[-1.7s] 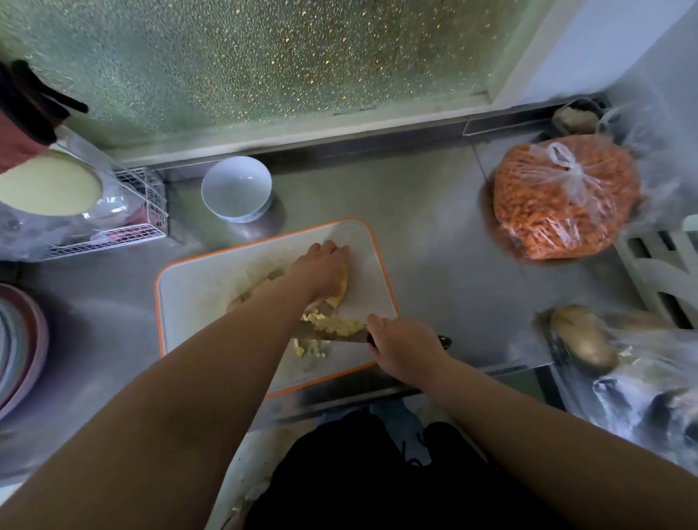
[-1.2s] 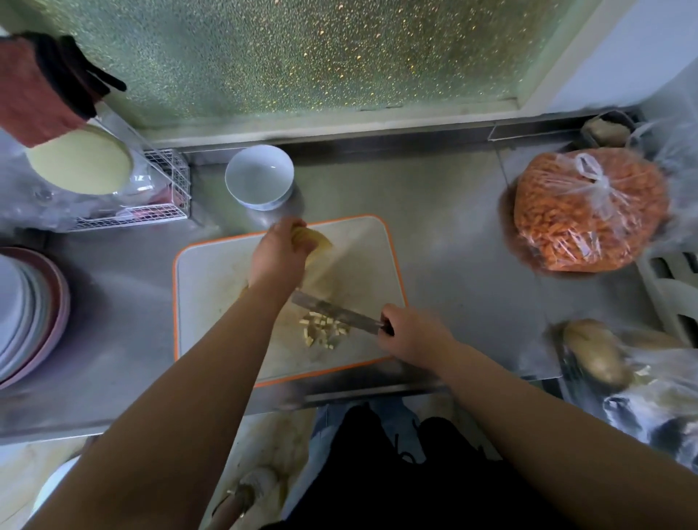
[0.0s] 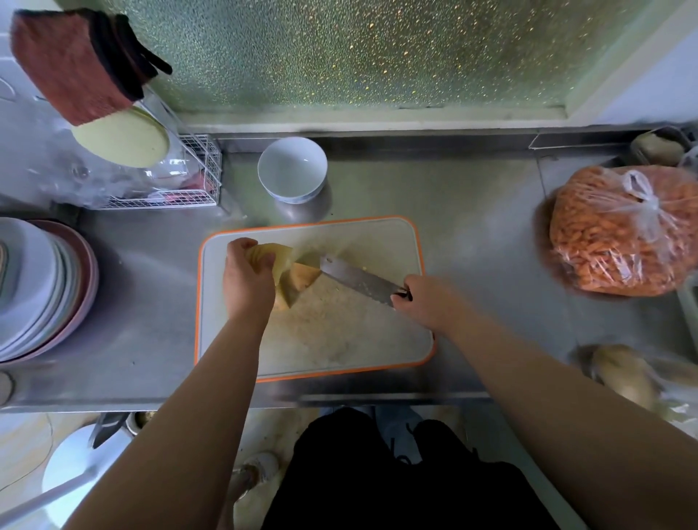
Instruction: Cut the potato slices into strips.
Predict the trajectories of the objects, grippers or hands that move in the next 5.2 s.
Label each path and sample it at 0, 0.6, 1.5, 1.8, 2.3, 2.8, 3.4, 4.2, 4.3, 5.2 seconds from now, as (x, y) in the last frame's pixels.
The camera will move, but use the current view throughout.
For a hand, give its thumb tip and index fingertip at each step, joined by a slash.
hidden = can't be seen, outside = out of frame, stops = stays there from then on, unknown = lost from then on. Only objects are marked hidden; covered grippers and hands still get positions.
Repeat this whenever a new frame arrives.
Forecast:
kitchen knife with black handle: (373, 286) (370, 291) (420, 307) (429, 301) (402, 272) (374, 271) (358, 304) (345, 316) (349, 318) (341, 315)
large stack of yellow potato slices: (270, 260) (258, 265) (240, 271) stops
small stack of potato slices: (304, 275) (304, 275) (304, 275) (304, 275) (305, 274) (306, 273) (334, 325) stops
left hand: (267, 255)/(253, 243) (263, 245)/(250, 231) (375, 306)/(386, 253) (381, 291)/(369, 236) (319, 273)/(329, 235) (310, 282)/(295, 259) (338, 339)/(335, 305) (329, 337)/(330, 327) (330, 336)/(329, 325) (333, 326)/(331, 321)
right hand: (394, 294)/(411, 298) (388, 304)/(404, 290) (435, 345)/(449, 326) (449, 335)/(467, 328) (424, 305)/(438, 295) (397, 307)/(411, 294) (374, 319)/(384, 320) (374, 344)/(376, 342) (376, 354)/(379, 348) (365, 334)/(370, 333)

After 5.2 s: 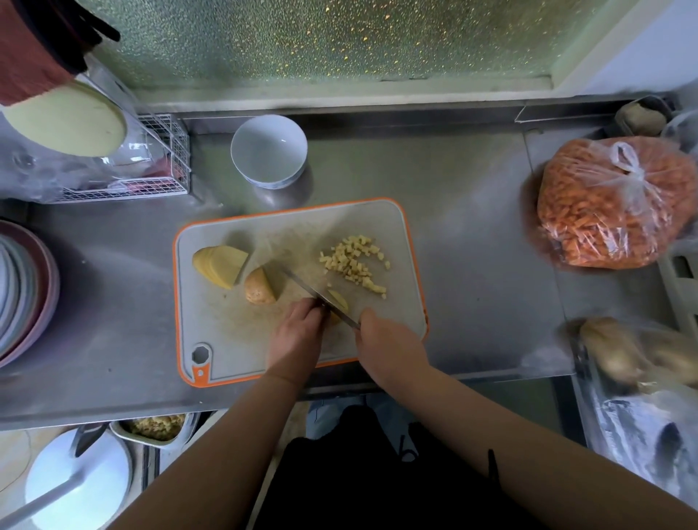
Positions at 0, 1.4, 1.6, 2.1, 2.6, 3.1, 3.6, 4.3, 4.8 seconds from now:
kitchen knife with black handle: (332, 306) (339, 301) (328, 310) (329, 305) (324, 307) (329, 307) (320, 313) (275, 282) (331, 320)
left hand: (324, 316)/(321, 312) (316, 327)/(318, 320) (316, 327)/(316, 319) (312, 327)/(315, 321) (314, 324)/(314, 318) (313, 325)/(312, 323) (312, 325)/(311, 322) (349, 315)/(346, 318) (328, 316)/(321, 313)
right hand: (358, 324)/(362, 323) (351, 325)/(361, 327) (350, 331)/(355, 328) (347, 328)/(356, 329) (353, 332)/(351, 319) (346, 331)/(356, 334) (348, 339)/(349, 332) (343, 334)/(344, 331) (343, 353)/(352, 341)

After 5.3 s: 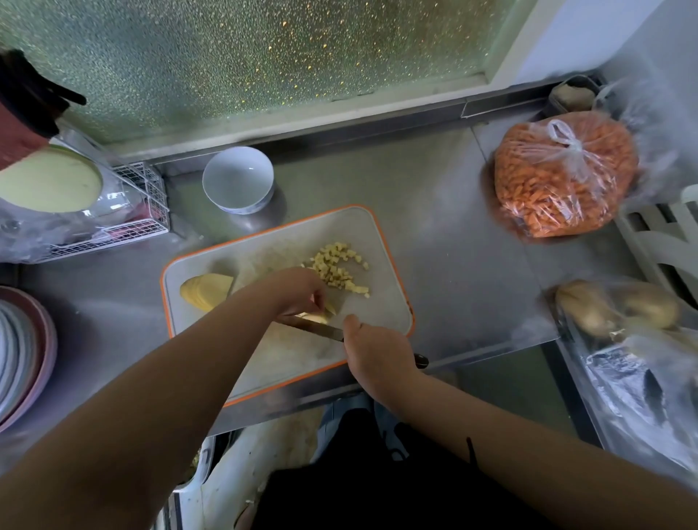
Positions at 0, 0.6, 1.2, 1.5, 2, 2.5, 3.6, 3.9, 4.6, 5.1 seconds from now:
kitchen knife with black handle: (327, 331) (323, 299) (362, 262) (353, 278) (345, 290) (348, 303) (333, 304) (335, 298) (327, 305) (329, 299)
left hand: (317, 310)/(320, 308) (300, 325)/(311, 310) (317, 328)/(331, 279) (318, 329)/(322, 298) (325, 315)/(303, 303) (316, 335)/(303, 303) (326, 314)/(317, 311) (326, 311)/(317, 311) (324, 314)/(318, 312) (318, 314)/(313, 314)
right hand: (361, 359)/(361, 348) (340, 308)/(354, 308) (374, 285)/(391, 291) (369, 299)/(387, 305) (364, 303)/(378, 305) (370, 310)/(380, 308) (360, 311)/(363, 305) (362, 315)/(362, 310) (357, 313)/(357, 308) (351, 313)/(362, 314)

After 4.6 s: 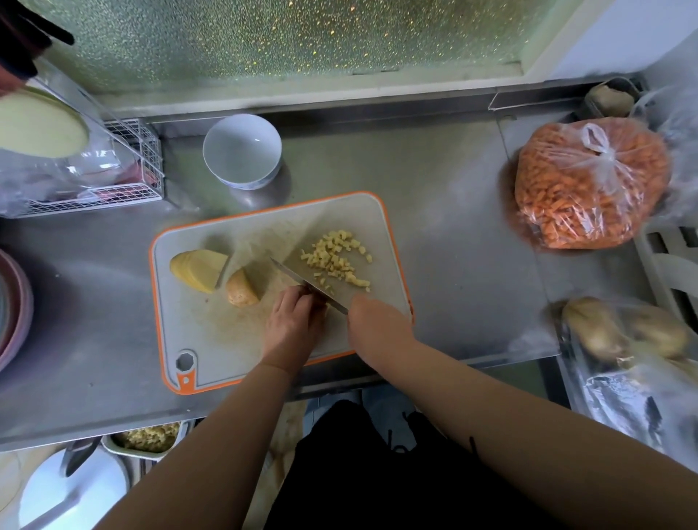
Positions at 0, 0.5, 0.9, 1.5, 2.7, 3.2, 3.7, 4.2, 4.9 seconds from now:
small stack of potato slices: (321, 306) (319, 304) (319, 308) (306, 309) (306, 308) (308, 310) (316, 309) (311, 307) (310, 312)
left hand: (321, 305)/(314, 302) (315, 305)/(310, 304) (314, 307)/(308, 304) (314, 333)/(286, 306) (279, 310)/(277, 303) (316, 315)/(300, 307) (314, 306)/(305, 306) (308, 309)/(301, 309) (306, 309)/(303, 309)
right hand: (356, 309)/(356, 303) (350, 308)/(361, 310) (351, 313)/(350, 306) (342, 308)/(357, 306) (344, 311)/(354, 310) (344, 310)/(355, 314) (348, 316)/(347, 309) (342, 310)/(353, 315) (334, 314)/(343, 310)

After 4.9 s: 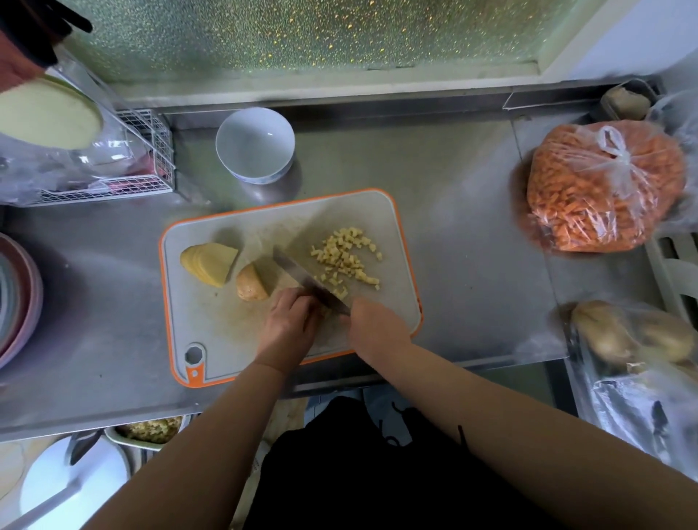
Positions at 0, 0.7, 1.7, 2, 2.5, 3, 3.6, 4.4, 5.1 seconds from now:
kitchen knife with black handle: (324, 295) (318, 301) (323, 296) (316, 305) (320, 295) (315, 288) (308, 291) (353, 287) (348, 276)
small stack of potato slices: (320, 309) hidden (307, 307) (304, 310) (304, 309) hidden hidden hidden hidden
left hand: (316, 306)/(313, 305) (311, 307)/(307, 304) (304, 310)/(301, 312) (304, 319)/(300, 320) (302, 316)/(299, 321) (300, 315)/(301, 315) (301, 317)/(302, 315) (288, 292)/(299, 273) (260, 319)/(260, 302)
right hand: (344, 311)/(353, 308) (347, 319)/(348, 312) (338, 315)/(350, 318) (339, 319)/(348, 319) (336, 315)/(348, 317) (329, 313)/(343, 315) (327, 318)/(337, 318) (370, 298)/(386, 300) (365, 282)/(378, 279)

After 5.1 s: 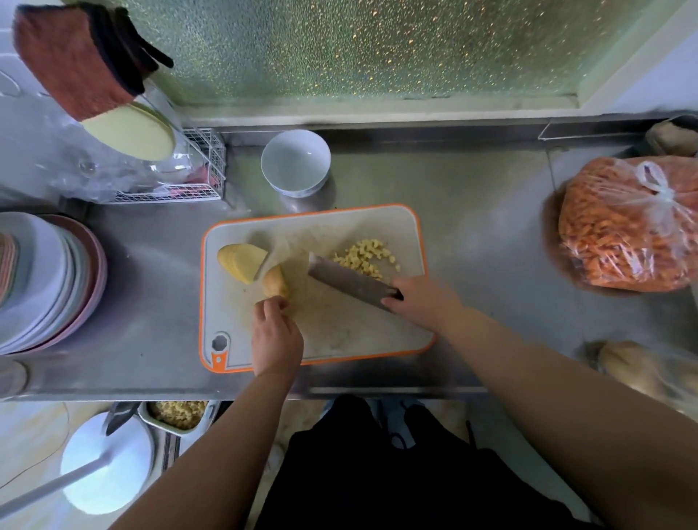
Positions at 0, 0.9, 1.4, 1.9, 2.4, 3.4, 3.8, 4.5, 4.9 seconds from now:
kitchen knife with black handle: (368, 288) (388, 294) (413, 297) (393, 270) (368, 267) (357, 286) (355, 307) stops
large stack of yellow potato slices: (242, 261) (242, 261) (242, 261) (242, 261) (240, 255) (325, 309) (318, 307) (325, 309) (327, 308)
left hand: (282, 320)/(284, 305) (360, 289)/(400, 260) (328, 262)/(353, 228) (335, 262)/(342, 236) (259, 265)/(228, 240) (322, 331)/(324, 300) (324, 340)/(315, 318) (331, 318)/(331, 312) (324, 315)/(323, 311)
right hand: (383, 296)/(396, 294) (397, 314)/(413, 300) (429, 335)/(447, 326) (408, 303)/(426, 295) (383, 296)/(401, 288) (374, 295)/(390, 299) (369, 318)/(385, 319) (367, 328)/(379, 331) (373, 324)/(380, 327)

